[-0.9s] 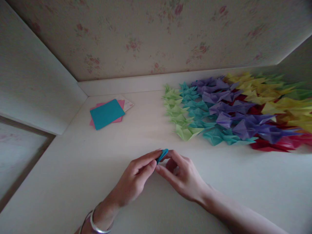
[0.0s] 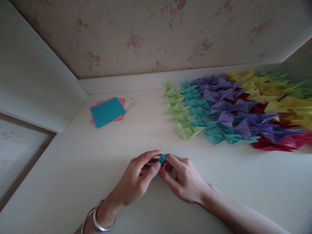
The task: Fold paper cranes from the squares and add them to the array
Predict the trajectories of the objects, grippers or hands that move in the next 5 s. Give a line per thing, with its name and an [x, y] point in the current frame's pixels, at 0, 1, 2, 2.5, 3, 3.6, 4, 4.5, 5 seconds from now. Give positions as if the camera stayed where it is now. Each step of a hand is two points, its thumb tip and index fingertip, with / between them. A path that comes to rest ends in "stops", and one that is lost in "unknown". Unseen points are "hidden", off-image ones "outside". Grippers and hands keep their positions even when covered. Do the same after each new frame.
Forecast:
folded teal origami paper: [162, 159] [157, 162] [159, 165] [159, 164] [159, 165] [158, 163] [157, 162] [158, 162] [160, 153]
left hand: [159, 164]/[164, 153] [154, 160]/[156, 152] [150, 154]/[156, 151] [148, 151]/[151, 151] [149, 150]/[149, 151] [151, 153]/[153, 163] [154, 155]/[152, 169] [159, 158]/[158, 167] [164, 163]/[160, 175]
right hand: [161, 169]/[161, 169] [164, 159]/[164, 158] [163, 158]/[161, 163] [163, 157]/[161, 163] [164, 156]/[162, 163] [163, 155]/[161, 163] [162, 155]/[161, 164] [162, 155]/[161, 162] [166, 150]/[164, 153]

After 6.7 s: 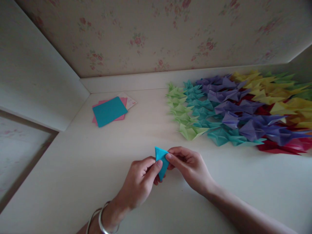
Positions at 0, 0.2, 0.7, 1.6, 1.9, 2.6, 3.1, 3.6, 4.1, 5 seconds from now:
folded teal origami paper: [162, 161] [163, 158] [164, 162] [162, 163] [161, 156] [162, 160] [165, 171] [161, 172] [163, 167] [166, 160]
left hand: [163, 161]/[165, 176] [163, 161]/[168, 168] [163, 160]/[166, 151] [161, 163]/[165, 149] [156, 158]/[161, 145] [157, 164]/[164, 148] [159, 158]/[160, 153] [159, 158]/[157, 156] [160, 155]/[163, 161] [158, 164]/[161, 158]
right hand: [166, 154]/[165, 159] [167, 152]/[166, 156] [167, 154]/[164, 151] [167, 158]/[160, 154] [166, 165]/[167, 145] [172, 161]/[164, 155] [175, 166]/[159, 160] [174, 167]/[160, 165] [167, 158]/[164, 163] [176, 164]/[170, 153]

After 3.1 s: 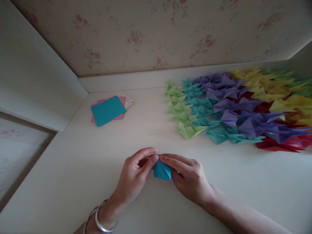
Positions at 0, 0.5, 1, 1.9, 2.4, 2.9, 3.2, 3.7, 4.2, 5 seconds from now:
folded teal origami paper: [162, 170] [159, 171] [161, 166] [163, 159] [164, 160] [162, 160] [166, 162] [166, 154] [169, 144] [165, 145]
left hand: [157, 157]/[158, 152] [157, 157]/[154, 155] [157, 155]/[161, 161] [156, 163]/[158, 157] [155, 161]/[158, 157] [151, 164]/[152, 166] [154, 165]/[151, 171] [164, 147]/[168, 150] [166, 138]/[169, 140] [159, 146]/[159, 144]
right hand: [172, 165]/[156, 160] [172, 166]/[158, 164] [165, 157]/[162, 162] [173, 162]/[168, 152] [170, 157]/[168, 158] [171, 162]/[169, 162] [173, 159]/[172, 159] [171, 152]/[170, 152] [178, 141]/[175, 138] [174, 150]/[174, 148]

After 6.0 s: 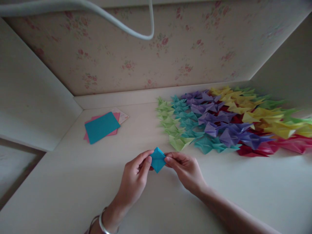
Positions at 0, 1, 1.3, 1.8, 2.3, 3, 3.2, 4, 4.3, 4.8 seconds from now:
folded teal origami paper: [157, 159] [156, 158] [156, 159] [158, 160] [157, 162] [162, 172] [166, 167] [160, 164] [161, 165] [161, 169]
left hand: [152, 158]/[154, 152] [149, 158]/[149, 157] [151, 159]/[151, 159] [152, 157]/[151, 155] [154, 157]/[159, 156] [157, 162]/[161, 158] [162, 177]/[167, 158] [159, 163]/[162, 171] [158, 166]/[165, 170] [154, 166]/[160, 161]
right hand: [164, 157]/[164, 162] [163, 158]/[163, 162] [162, 158]/[162, 163] [164, 157]/[165, 158] [163, 160]/[163, 159] [163, 158]/[164, 156] [167, 154]/[167, 154] [164, 165]/[162, 169] [166, 163]/[161, 165] [168, 166]/[164, 162]

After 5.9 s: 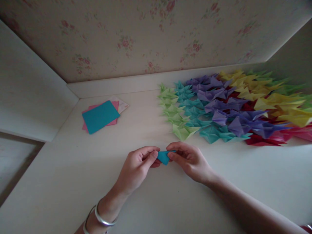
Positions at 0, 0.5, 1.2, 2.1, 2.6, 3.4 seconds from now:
folded teal origami paper: [164, 157] [165, 161] [162, 166] [166, 165] [161, 158] [163, 155]
left hand: [160, 151]/[163, 151] [162, 158]/[164, 164] [160, 160]/[164, 168] [163, 158]/[169, 162] [155, 150]/[160, 152] [159, 155]/[163, 154]
right hand: [168, 154]/[165, 150] [167, 157]/[165, 155] [166, 160]/[165, 163] [169, 156]/[170, 157] [169, 159]/[163, 150] [167, 153]/[163, 155]

